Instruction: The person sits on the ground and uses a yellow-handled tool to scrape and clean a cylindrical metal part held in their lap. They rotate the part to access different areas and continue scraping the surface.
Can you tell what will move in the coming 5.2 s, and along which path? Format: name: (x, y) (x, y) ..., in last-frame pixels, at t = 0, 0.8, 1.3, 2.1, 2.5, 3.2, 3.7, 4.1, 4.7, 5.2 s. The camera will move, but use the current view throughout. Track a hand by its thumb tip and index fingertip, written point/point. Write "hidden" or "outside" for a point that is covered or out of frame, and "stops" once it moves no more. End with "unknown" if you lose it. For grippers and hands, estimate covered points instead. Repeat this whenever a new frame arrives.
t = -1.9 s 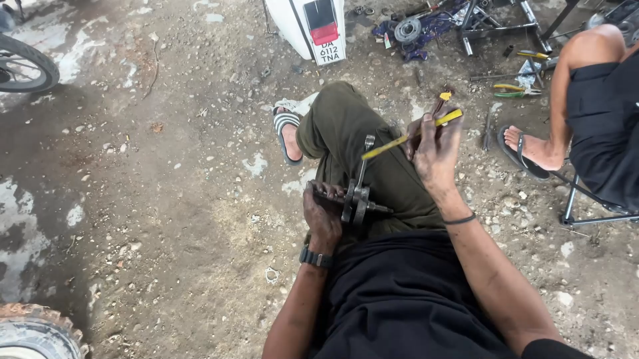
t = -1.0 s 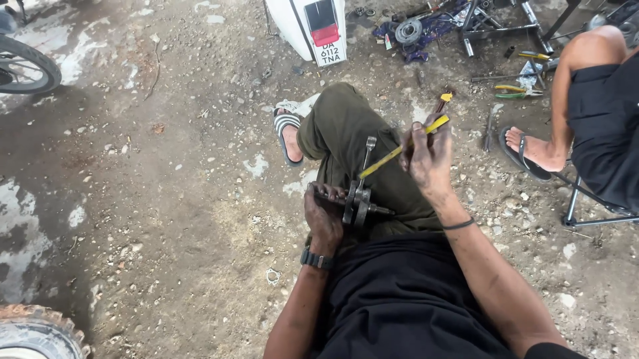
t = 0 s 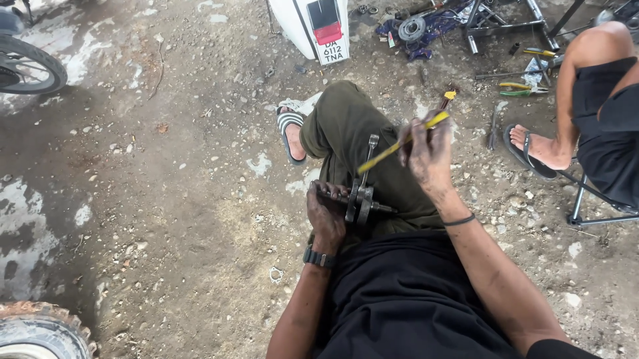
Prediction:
long thin yellow blade: (403, 143) (404, 143) (404, 144) (406, 143) (413, 137) (396, 153) (406, 145) (386, 162) (372, 174) (371, 173)
right hand: (419, 123)/(422, 121) (418, 121)/(423, 120) (418, 121)/(414, 124) (422, 122)/(424, 120) (436, 118)/(437, 117) (407, 127)/(410, 126) (422, 122)/(423, 123) (400, 129)/(400, 131) (366, 158)/(370, 150) (367, 161)/(371, 154)

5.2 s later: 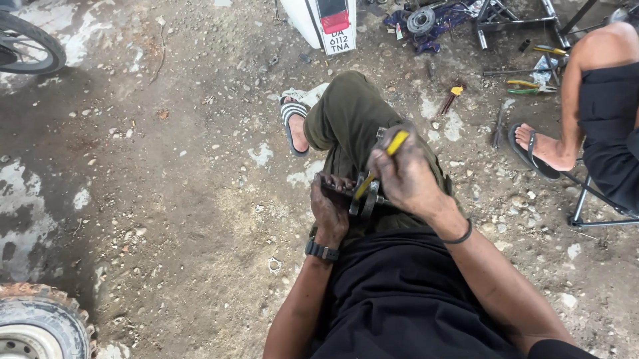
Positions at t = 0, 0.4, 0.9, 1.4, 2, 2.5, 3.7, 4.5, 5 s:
long thin yellow blade: (379, 166) (375, 169) (374, 174) (369, 179) (426, 142) (409, 159) (395, 197) (385, 213) (390, 221)
left hand: (315, 174)/(329, 184) (315, 175)/(328, 183) (315, 174)/(329, 184) (316, 175)/(329, 185) (318, 174)/(331, 182) (371, 236)/(350, 176) (382, 217)/(344, 174) (380, 215)/(343, 183) (378, 215)/(345, 189)
right hand: (376, 153)/(381, 146) (371, 154)/(375, 149) (373, 158)/(377, 156) (365, 170)/(369, 168) (451, 119)/(453, 118) (437, 155)/(438, 149) (435, 226)/(402, 197) (432, 247)/(389, 212) (429, 248)/(388, 215)

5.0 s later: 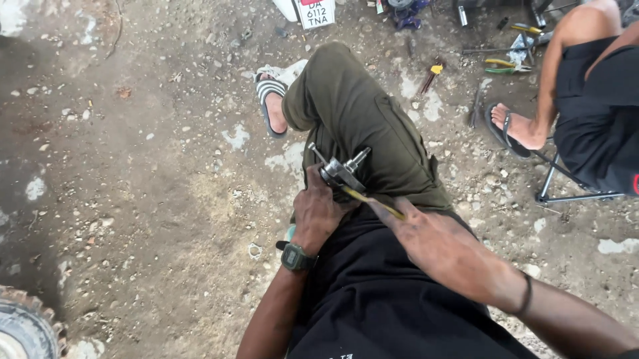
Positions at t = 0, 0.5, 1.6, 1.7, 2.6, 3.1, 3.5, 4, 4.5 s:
metal crankshaft with connecting rod: (341, 177) (341, 176) (337, 174) (338, 173) (372, 139) (382, 148) (392, 184) (363, 176) (365, 159)
long thin yellow blade: (374, 204) (366, 194) (403, 201) (404, 199) (416, 197) (428, 195) stops
left hand: (359, 197)/(325, 170) (356, 197)/(322, 168) (362, 191)/(317, 161) (362, 190)/(318, 160) (391, 154)/(316, 127) (396, 198)/(342, 140) (400, 222)/(372, 168) (372, 206)/(362, 145) (370, 175)/(361, 128)
right hand: (413, 230)/(371, 198) (420, 223)/(369, 190) (458, 209)/(413, 185) (453, 206)/(420, 187) (376, 172)/(407, 96) (387, 184)/(419, 105) (405, 183)/(408, 127) (370, 186)/(352, 136) (472, 82)/(505, 59)

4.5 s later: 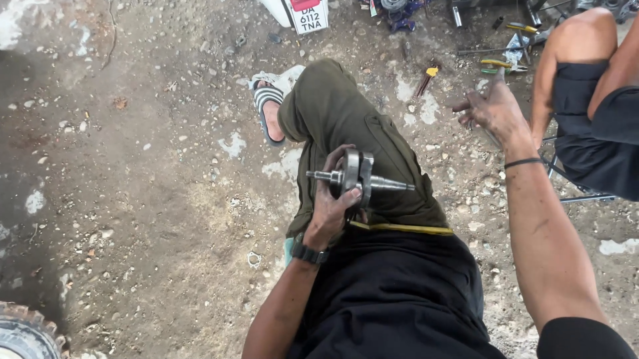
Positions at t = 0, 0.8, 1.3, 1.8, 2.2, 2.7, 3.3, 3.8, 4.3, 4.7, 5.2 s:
metal crankshaft with connecting rod: (356, 179) (357, 179) (357, 163) (356, 169) (360, 169) (361, 171) (361, 171) (351, 186) (335, 188) (338, 186) (342, 184)
yellow and black utility knife: (522, 27) (522, 27) (522, 27) (522, 27) (522, 27) (548, 98) (548, 99) hidden (384, 221) (384, 207) (392, 187)
left hand: (361, 197)/(352, 147) (358, 189)/(348, 148) (365, 179)/(349, 135) (361, 176)/(349, 140) (362, 172)/(349, 142) (364, 173)/(352, 143) (363, 174)/(350, 143) (355, 193)/(341, 154) (337, 189)/(326, 160) (343, 192)/(330, 161) (343, 195)/(334, 155)
right hand: (465, 92)/(499, 67) (458, 115)/(457, 126) (437, 139)/(452, 127) (441, 148)/(454, 138) (522, 101)/(521, 98) (534, 103)/(570, 85) (551, 92)/(559, 98) (501, 143)/(500, 139) (430, 227)/(427, 209) (399, 220)/(387, 188) (397, 184)/(384, 170)

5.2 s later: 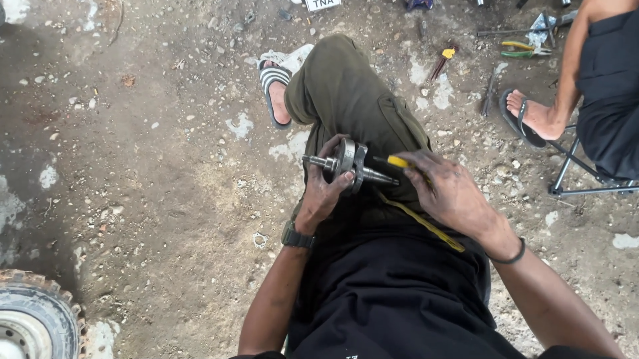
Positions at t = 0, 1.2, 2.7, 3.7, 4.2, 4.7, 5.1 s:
yellow and black utility knife: (404, 165) (376, 172) (388, 167) (409, 182) (414, 182) (409, 169) (406, 163)
left hand: (350, 177)/(342, 137) (359, 191)/(348, 143) (358, 190)/(348, 143) (357, 199)/(353, 143) stops
right hand: (407, 168)/(394, 153) (381, 174)/(374, 163) (384, 174)/(380, 171) (388, 190)/(384, 179) (389, 187)/(385, 178) (392, 169)/(384, 161) (386, 168)/(391, 166)

